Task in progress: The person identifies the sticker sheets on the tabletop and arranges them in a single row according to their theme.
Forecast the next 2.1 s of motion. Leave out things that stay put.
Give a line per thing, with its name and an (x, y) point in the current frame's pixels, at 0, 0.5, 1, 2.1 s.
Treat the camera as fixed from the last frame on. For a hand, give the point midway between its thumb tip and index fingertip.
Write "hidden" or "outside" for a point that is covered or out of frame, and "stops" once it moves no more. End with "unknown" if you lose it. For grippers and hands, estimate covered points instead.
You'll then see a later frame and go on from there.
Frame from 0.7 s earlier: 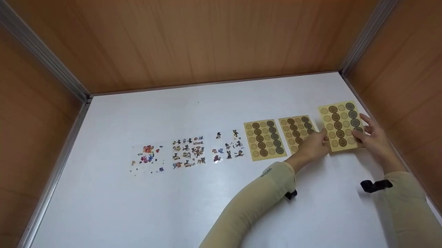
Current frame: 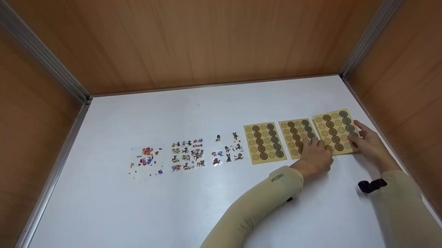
right hand: (349, 127) (349, 127) (339, 133) (339, 133)

